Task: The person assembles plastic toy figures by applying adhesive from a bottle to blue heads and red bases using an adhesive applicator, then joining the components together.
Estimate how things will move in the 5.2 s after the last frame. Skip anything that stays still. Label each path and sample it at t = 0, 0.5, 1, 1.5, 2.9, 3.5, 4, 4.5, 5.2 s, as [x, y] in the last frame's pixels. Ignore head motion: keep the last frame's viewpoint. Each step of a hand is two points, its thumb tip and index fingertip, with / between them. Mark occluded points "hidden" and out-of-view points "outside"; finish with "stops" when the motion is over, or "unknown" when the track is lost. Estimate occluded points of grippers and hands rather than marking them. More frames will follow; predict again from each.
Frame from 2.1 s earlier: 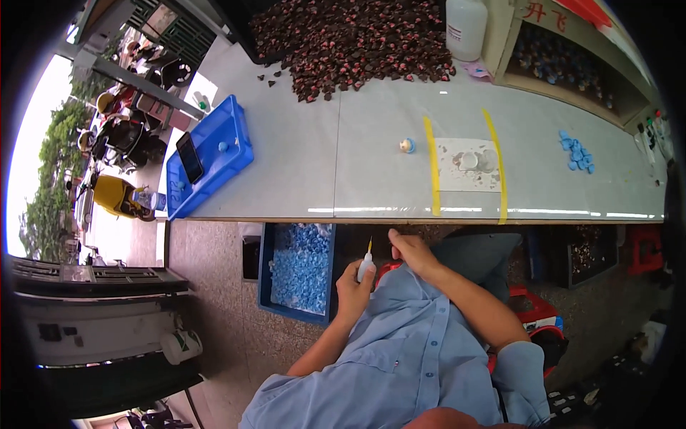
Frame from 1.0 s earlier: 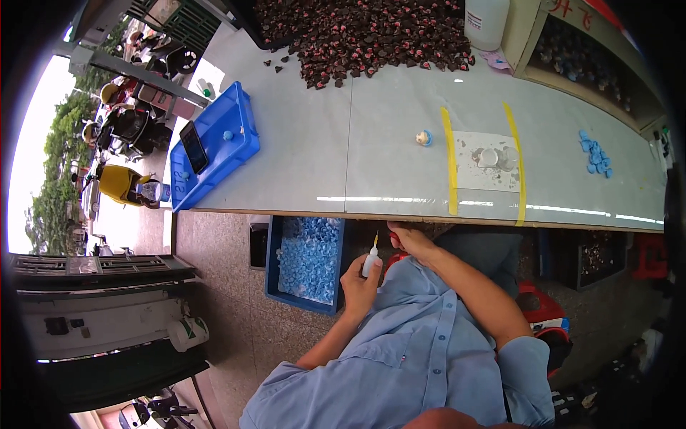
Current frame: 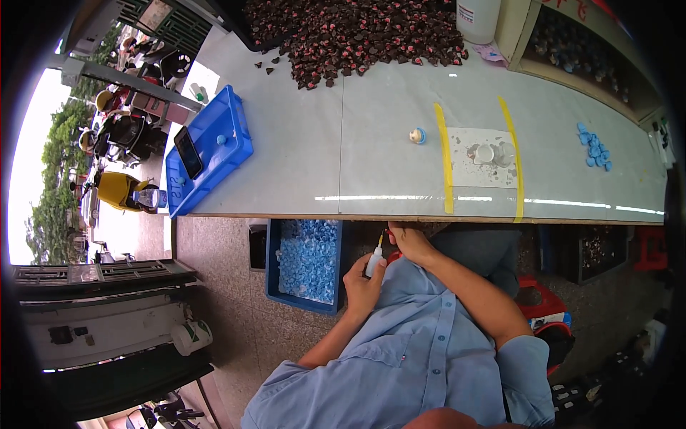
red lighter: [392, 237] [392, 237] [392, 236] [392, 237] [391, 238] [392, 239] [413, 230] hidden hidden
right hand: [392, 216]/[394, 239] [392, 217]/[394, 240] [392, 218]/[396, 244] [392, 218]/[395, 243] [392, 219]/[396, 243] [391, 219]/[395, 241] [415, 209]/[410, 218] [427, 214]/[433, 202] [426, 215]/[431, 202]

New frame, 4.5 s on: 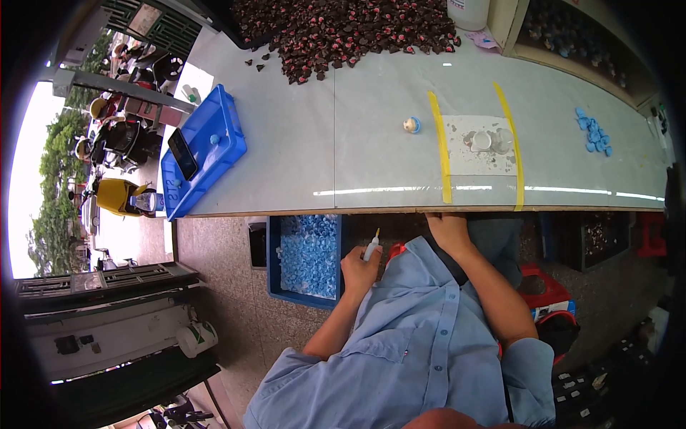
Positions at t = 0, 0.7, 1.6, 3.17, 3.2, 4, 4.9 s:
small white glue bottle with yellow nozzle: [372, 249] [367, 247] [366, 251] [412, 227] [413, 226] [460, 206] [488, 190]
cream and blue toy head: [412, 125] [412, 125] [412, 125] [412, 125] [412, 125] [412, 125] [439, 155]
left hand: [379, 247]/[371, 254] [376, 246]/[366, 251] [374, 250]/[364, 255] [415, 239]/[411, 220] [416, 238]/[410, 218] [454, 220]/[450, 199] [437, 163]/[440, 149]
right hand: [425, 205]/[430, 193] [424, 206]/[428, 192] [422, 207]/[428, 193] [570, 167]/[577, 170] [568, 167]/[576, 170] [455, 217]/[458, 198] [481, 194]/[491, 176]

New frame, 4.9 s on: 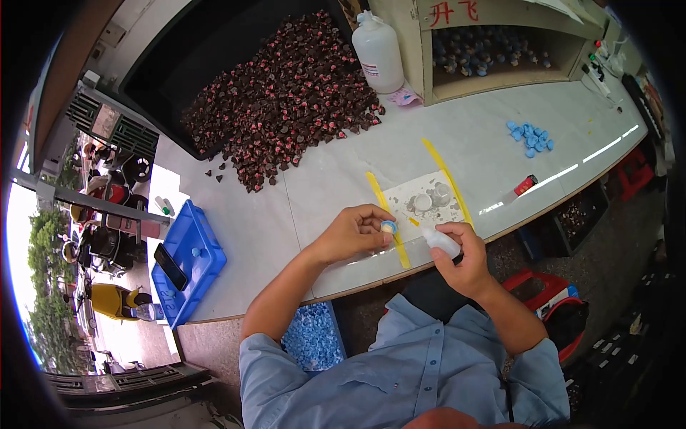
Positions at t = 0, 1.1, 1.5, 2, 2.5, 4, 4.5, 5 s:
small white glue bottle with yellow nozzle: [441, 242] [417, 243] [418, 241] [420, 240] hidden [426, 246] [420, 243] [420, 243]
left hand: [390, 235]/[390, 220] [392, 250]/[393, 235] stops
right hand: [435, 249]/[439, 230] [413, 245]/[416, 230] stops

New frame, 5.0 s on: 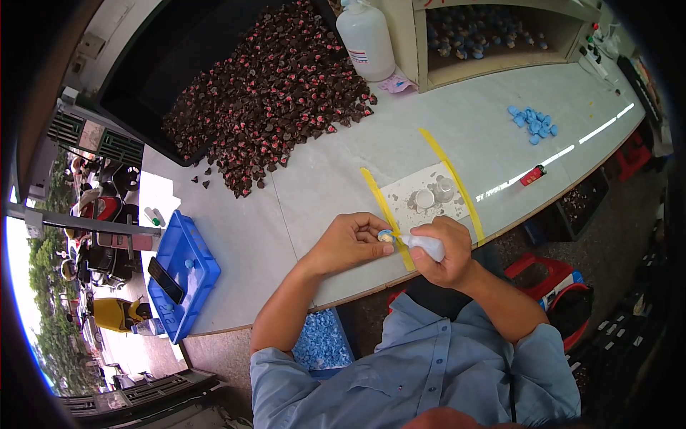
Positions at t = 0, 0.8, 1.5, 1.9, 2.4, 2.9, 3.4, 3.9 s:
small white glue bottle with yellow nozzle: [427, 247] [427, 252] [473, 221] [488, 195] [473, 169] stops
cream and blue toy head: [386, 237] [384, 235] [380, 225] [378, 223] [384, 224] [375, 221] [384, 222] [380, 223]
left hand: [392, 248]/[391, 232] [390, 247]/[389, 230] [388, 235]/[382, 216] [386, 234]/[384, 213] stops
right hand: [416, 247]/[419, 233] [416, 250]/[422, 238] [465, 229]/[475, 207] [484, 202]/[492, 187] [470, 178]/[482, 162] [548, 148]/[544, 136] [554, 150]/[548, 140] [553, 151]/[547, 140]

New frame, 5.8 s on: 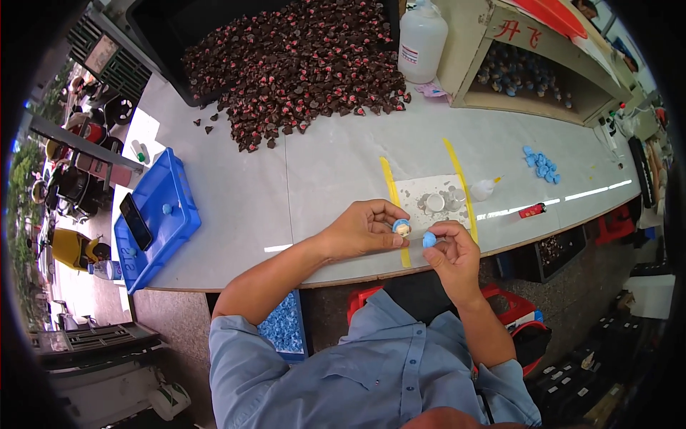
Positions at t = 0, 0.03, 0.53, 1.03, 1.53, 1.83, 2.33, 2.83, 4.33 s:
light blue plastic cap piece: [429, 240] [427, 239] [415, 224] [413, 226] [415, 229] [415, 228] [416, 228] [416, 228] [423, 233]
right hand: [426, 250]/[432, 229] [424, 250]/[431, 229] [409, 239]/[421, 222] [408, 244]/[419, 227] [406, 246]/[419, 228] [406, 246]/[418, 228] [406, 246]/[418, 228] [406, 247]/[418, 230] [415, 247]/[418, 226]

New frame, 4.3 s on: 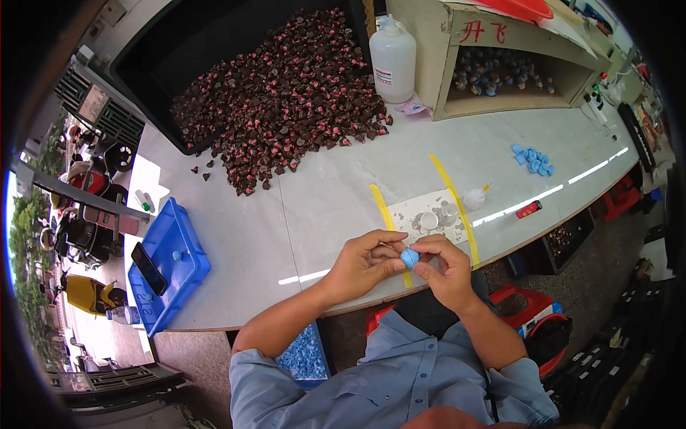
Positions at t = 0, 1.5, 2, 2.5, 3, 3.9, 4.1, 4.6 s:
left hand: [401, 263]/[406, 239] [403, 260]/[410, 252] stops
right hand: [414, 267]/[415, 246] [416, 261]/[415, 254] [415, 264]/[412, 259] stops

